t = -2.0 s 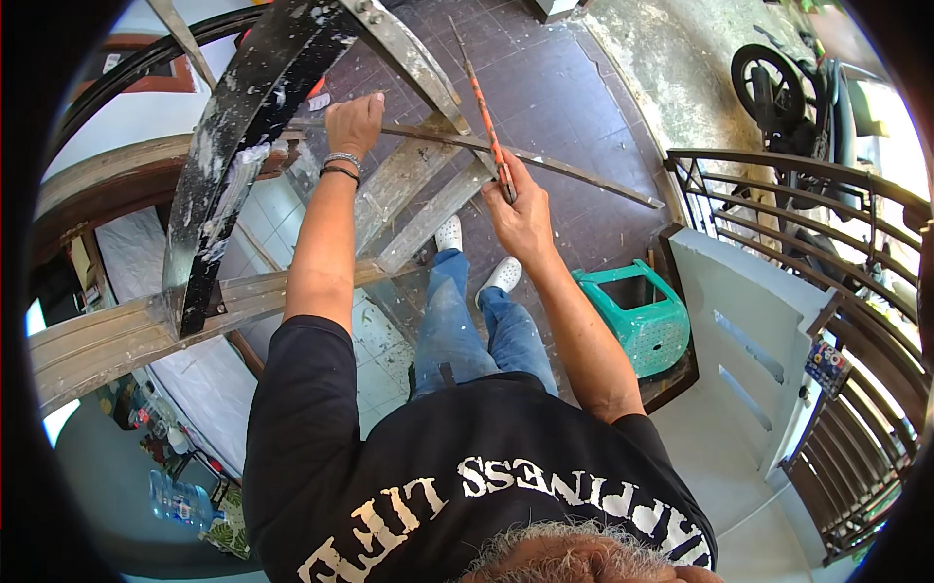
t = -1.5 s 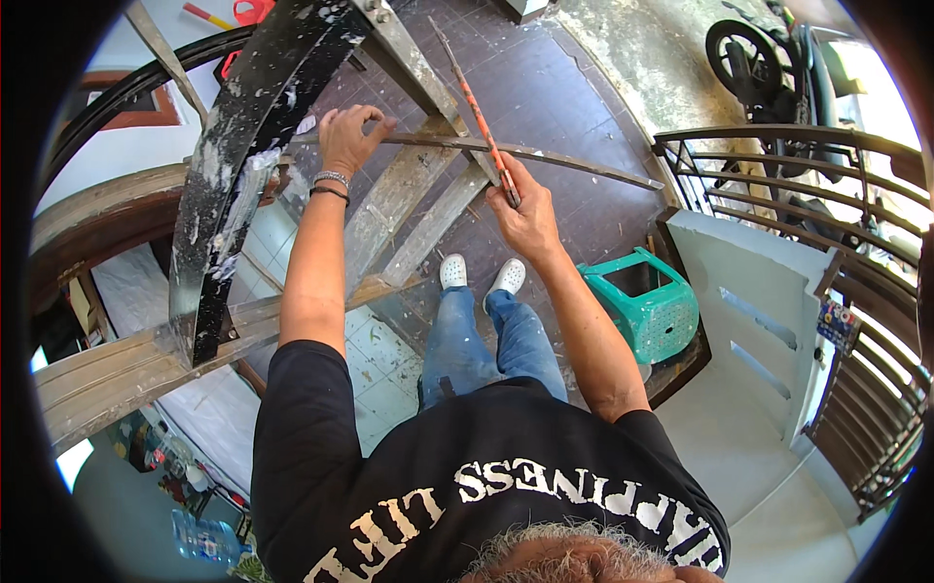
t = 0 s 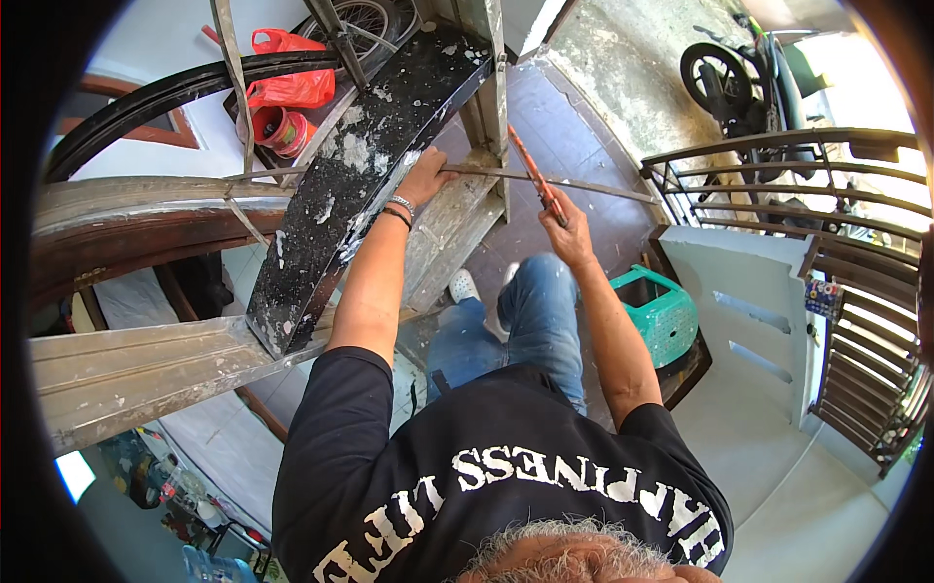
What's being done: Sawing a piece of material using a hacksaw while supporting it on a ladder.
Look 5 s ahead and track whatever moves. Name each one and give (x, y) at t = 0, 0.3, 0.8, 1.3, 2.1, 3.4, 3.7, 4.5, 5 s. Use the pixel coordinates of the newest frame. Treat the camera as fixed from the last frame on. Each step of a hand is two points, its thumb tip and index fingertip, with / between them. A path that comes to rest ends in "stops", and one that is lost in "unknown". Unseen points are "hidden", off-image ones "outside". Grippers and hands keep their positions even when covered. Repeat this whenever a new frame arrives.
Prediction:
orange-handled hacksaw: (528, 162) (526, 161) (519, 158) (536, 154) (514, 144) (556, 172) (592, 229) (537, 141) (538, 139)
long thin brownish strip: (470, 169) (466, 171) (451, 184) (457, 182) hidden hidden hidden hidden hidden
left hand: (456, 174)/(442, 166) (455, 175)/(443, 167) (415, 185)/(402, 175) (412, 179)/(407, 168) unknown
right hand: (542, 213)/(542, 187) (545, 214)/(543, 187) (549, 217)/(548, 193) (560, 208)/(561, 184) (551, 216)/(551, 195) (585, 242)/(585, 229) (626, 306)/(621, 292) (563, 210)/(563, 203) (561, 207)/(560, 199)

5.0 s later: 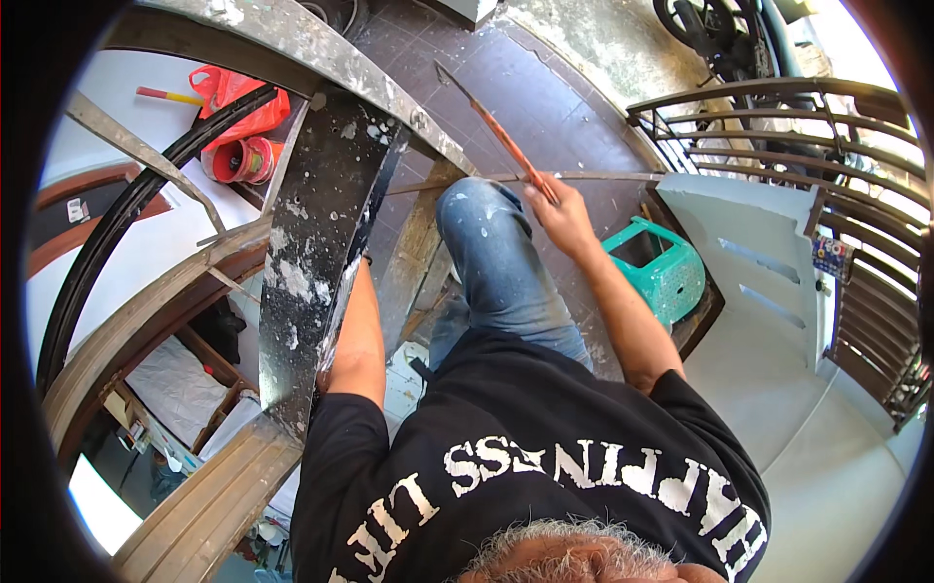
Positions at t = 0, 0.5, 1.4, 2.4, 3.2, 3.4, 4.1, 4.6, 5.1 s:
orange-handled hacksaw: (499, 133) (493, 129) (577, 253) (565, 225) (511, 148) (531, 200) (500, 145) (504, 154) (505, 142)
right hand: (537, 204)/(535, 193) (530, 205)/(532, 185) (620, 338)/(616, 315) (620, 296)/(604, 290) (564, 234)/(550, 225) (582, 288)/(570, 274) (550, 214)/(546, 185) (541, 221)/(540, 183) (542, 207)/(538, 193)

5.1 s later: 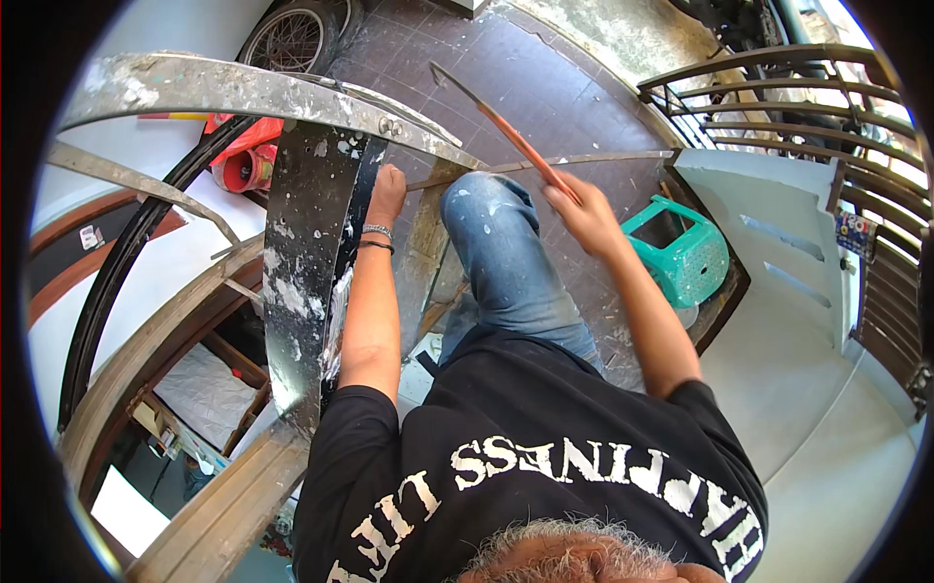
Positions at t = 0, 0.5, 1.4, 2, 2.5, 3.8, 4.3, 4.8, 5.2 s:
orange-handled hacksaw: (508, 131) (510, 124) (552, 200) (511, 134) (507, 126) (503, 136) (501, 147) (498, 150) (487, 157)
long thin brownish strip: (436, 181) (441, 180) (432, 189) (433, 182) (438, 180) (441, 178) (447, 179) (447, 183) (456, 183)
left hand: (394, 165)/(396, 174) (393, 162)/(395, 170) (389, 169)/(392, 176) (388, 172)/(386, 178) (392, 169)/(394, 174) (430, 177)/(410, 187) (434, 188)/(415, 188) (436, 193)/(414, 188) (426, 185)/(412, 191)
right hand: (550, 196)/(547, 181) (552, 205)/(550, 189) (593, 271)/(589, 246) (561, 219)/(556, 201) (553, 206)/(551, 190) (543, 193)/(537, 176) (545, 222)/(542, 193) (534, 234)/(535, 201) (535, 248)/(537, 216)

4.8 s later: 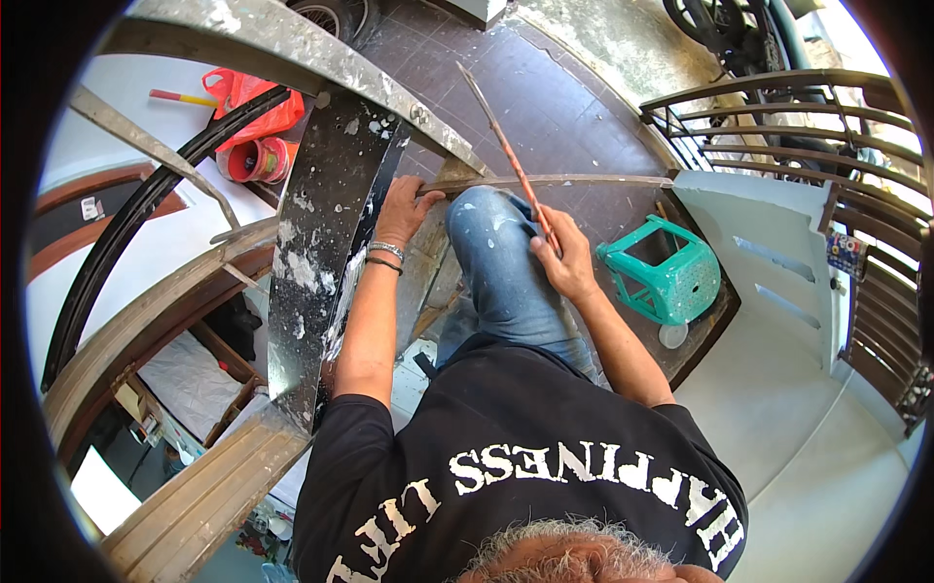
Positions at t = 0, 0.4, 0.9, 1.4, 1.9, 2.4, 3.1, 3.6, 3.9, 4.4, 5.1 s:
orange-handled hacksaw: (509, 154) (497, 161) (516, 135) (528, 141) (539, 173) (495, 132) (518, 128) (524, 181) (531, 190) (541, 189) (553, 212)
long thin brownish strip: (455, 184) (463, 185) (447, 183) (457, 184) (453, 186) (497, 178) (499, 174) (497, 178) stops
left hand: (444, 193)/(421, 187) (434, 184)/(419, 189) (438, 165)/(425, 185) (432, 167)/(422, 186) (430, 170)/(423, 188) (434, 167)/(429, 185) (436, 171)/(428, 187) (432, 166)/(427, 184) (432, 166)/(426, 184) (428, 167)/(419, 186) (426, 171)/(417, 189)
right hand: (538, 239)/(541, 207) (538, 253)/(542, 222) (559, 189)/(549, 187) (570, 194)/(558, 200) (586, 239)/(575, 230) (538, 181)/(525, 144) (560, 195)/(548, 156) (563, 282)/(564, 222) (572, 291)/(582, 250) (573, 293)/(586, 299) (580, 292)/(588, 297)

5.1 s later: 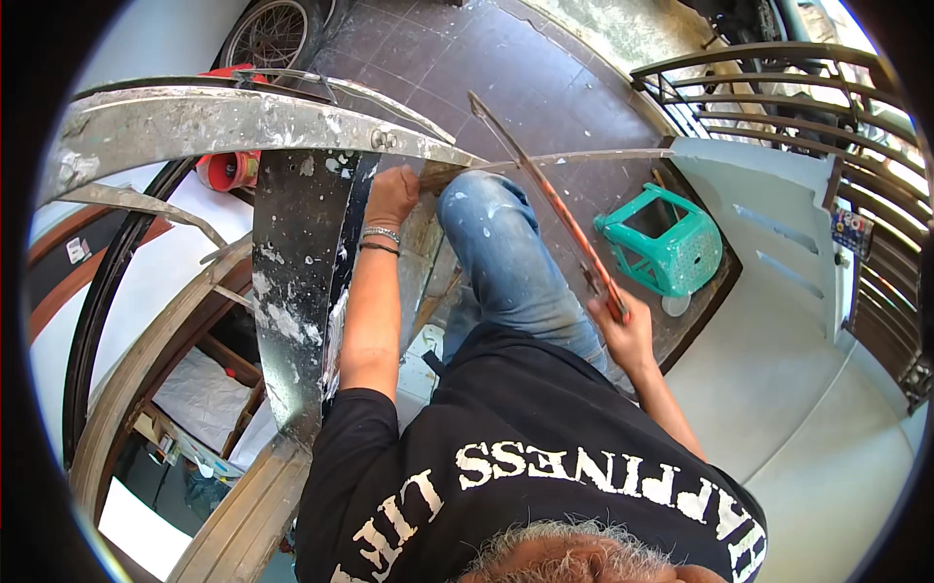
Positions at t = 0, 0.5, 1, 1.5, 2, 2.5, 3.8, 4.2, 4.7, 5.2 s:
orange-handled hacksaw: (552, 198) (532, 142) (553, 200) (557, 201) (555, 201) (549, 198) (498, 112) (560, 196) (555, 199) (554, 201)
left hand: (414, 160)/(407, 179) (412, 159)/(404, 176) (407, 162)/(398, 181) (405, 166)/(396, 183) (405, 164)/(396, 183) (404, 161)/(397, 180) (444, 163)/(419, 168) (448, 171)/(422, 173) (441, 173)/(414, 178) (439, 169)/(411, 174)
right hand: (582, 283)/(591, 287) (570, 234)/(579, 240) (591, 291)/(599, 293) (597, 294)/(603, 294) (596, 292)/(601, 289) (591, 284)/(598, 286) (530, 172)/(536, 152) (609, 291)/(610, 258) (605, 286)/(605, 255) (597, 293)/(597, 261)

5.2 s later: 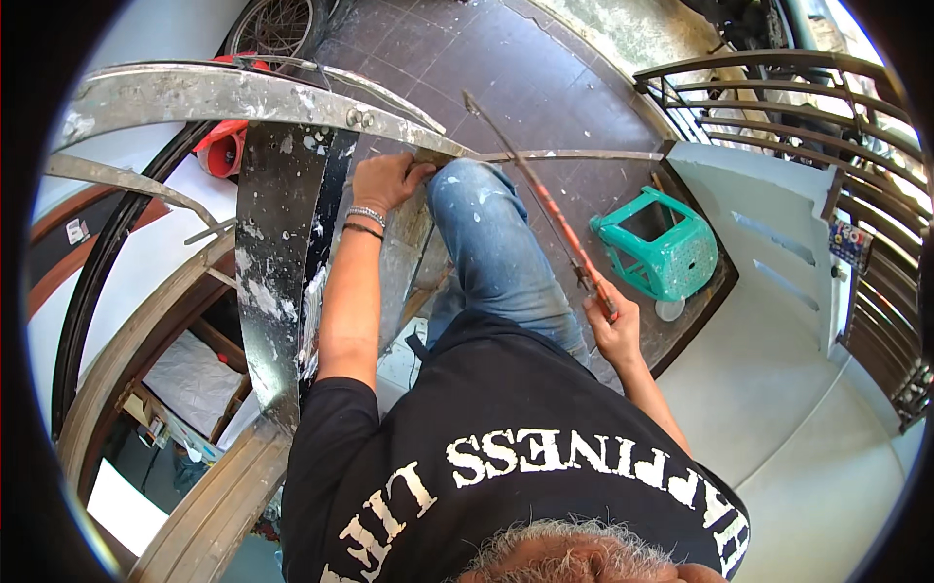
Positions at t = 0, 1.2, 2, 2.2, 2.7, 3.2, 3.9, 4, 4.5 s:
orange-handled hacksaw: (544, 198) (492, 110) (554, 206) (493, 116) (504, 137) (501, 122) (513, 159) (547, 206) (541, 196)
right hand: (584, 291)/(586, 259) (531, 181)/(534, 157) (589, 289)/(590, 256) (538, 198)/(539, 169) (550, 228)/(551, 194) (550, 214)/(550, 181) (565, 254)/(566, 220) (591, 300)/(590, 263) (584, 297)/(584, 258)

